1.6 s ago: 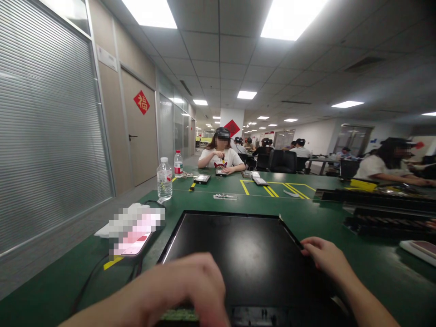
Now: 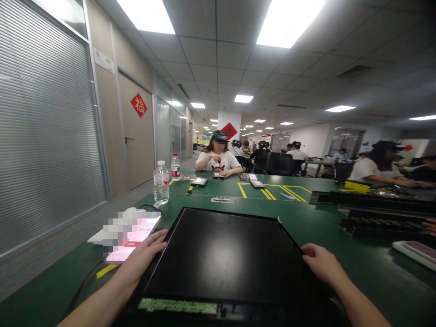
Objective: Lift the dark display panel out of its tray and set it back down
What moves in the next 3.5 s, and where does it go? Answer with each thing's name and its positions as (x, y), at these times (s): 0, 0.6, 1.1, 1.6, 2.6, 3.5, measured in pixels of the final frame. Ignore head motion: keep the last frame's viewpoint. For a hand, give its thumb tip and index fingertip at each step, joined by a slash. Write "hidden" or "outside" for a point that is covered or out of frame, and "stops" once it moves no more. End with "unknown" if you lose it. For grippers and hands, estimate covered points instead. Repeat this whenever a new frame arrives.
left hand: (170, 241)/(168, 231) (177, 246)/(177, 234) (176, 245)/(176, 233) (177, 243)/(178, 231) (178, 241)/(177, 225) (175, 238)/(177, 220)
right hand: (306, 256)/(300, 253) (305, 256)/(300, 252) (304, 256)/(300, 253) (302, 255)/(299, 253) (301, 254)/(297, 249) (295, 240)/(293, 249)

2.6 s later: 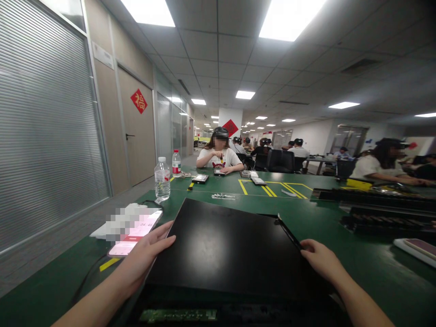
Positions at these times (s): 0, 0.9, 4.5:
left hand: (179, 234)/(178, 219) (177, 231)/(178, 214) (182, 271)/(189, 256)
right hand: (304, 250)/(300, 245) (298, 235)/(295, 244) unknown

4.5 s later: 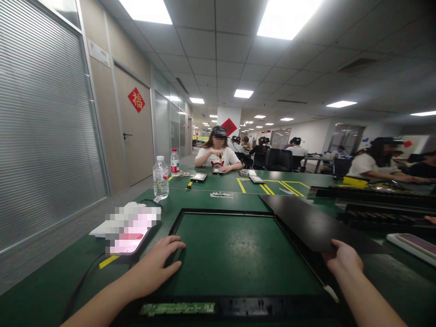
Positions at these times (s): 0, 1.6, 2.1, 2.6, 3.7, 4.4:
dark display panel: hidden hidden (250, 222) (233, 223) (224, 234) (228, 238)
left hand: (180, 261)/(187, 248) (175, 223)/(177, 216) (171, 219)/(174, 216) (161, 216)/(162, 208) (166, 224)/(168, 213) (176, 227)/(178, 216)

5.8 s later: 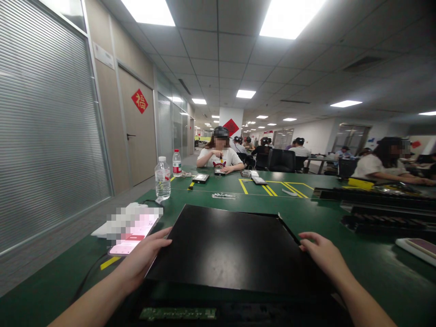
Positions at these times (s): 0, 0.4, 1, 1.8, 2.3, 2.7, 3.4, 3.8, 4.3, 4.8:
dark display panel: (230, 244) (230, 244) (229, 246) (229, 251) (230, 252) (229, 249) (228, 254) stops
left hand: (176, 241)/(179, 226) (176, 241)/(178, 227) (174, 244)/(177, 229) (171, 248)/(177, 238) (172, 255)/(175, 243) (169, 250)/(175, 241) (167, 256)/(172, 246) (171, 266)/(180, 243) (158, 288)/(177, 256) (151, 304)/(178, 268)
right hand: (303, 241)/(300, 238) (302, 243)/(298, 241) (301, 245)/(296, 244) (302, 246)/(298, 244) (303, 246)/(297, 244) (302, 243)/(297, 242) (303, 248)/(297, 246) (301, 248)/(296, 245) stops

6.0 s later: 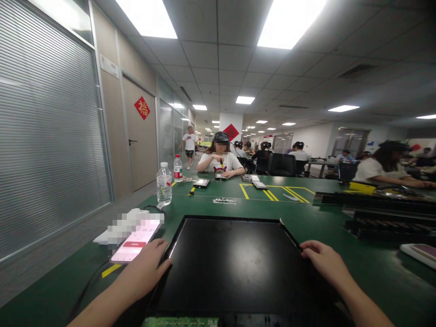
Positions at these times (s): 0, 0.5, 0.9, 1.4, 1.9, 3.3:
left hand: (172, 257)/(172, 246) (165, 257)/(163, 262) (164, 252)/(164, 257) (169, 249)/(170, 245) (173, 246)/(173, 238) (179, 249)/(183, 235)
right hand: (308, 251)/(301, 249) (308, 256)/(304, 253) (313, 260)/(305, 253) (312, 259)/(305, 252) stops

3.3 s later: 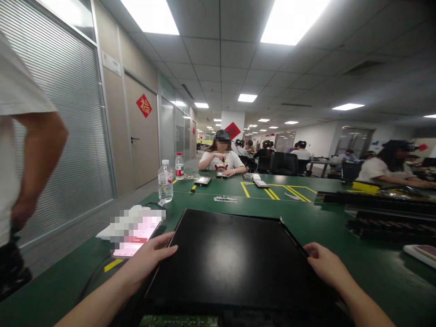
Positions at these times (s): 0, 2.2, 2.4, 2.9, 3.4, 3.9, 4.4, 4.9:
dark display panel: (230, 253) hidden (327, 222) (344, 233) (334, 232) (335, 233) (331, 228) (294, 220)
left hand: (179, 244)/(183, 231) (185, 252)/(189, 239) (188, 258)/(192, 245) (188, 264)/(193, 251) (188, 269)/(194, 254) (188, 270)/(195, 256) (187, 266)/(194, 252) (185, 243)/(185, 230)

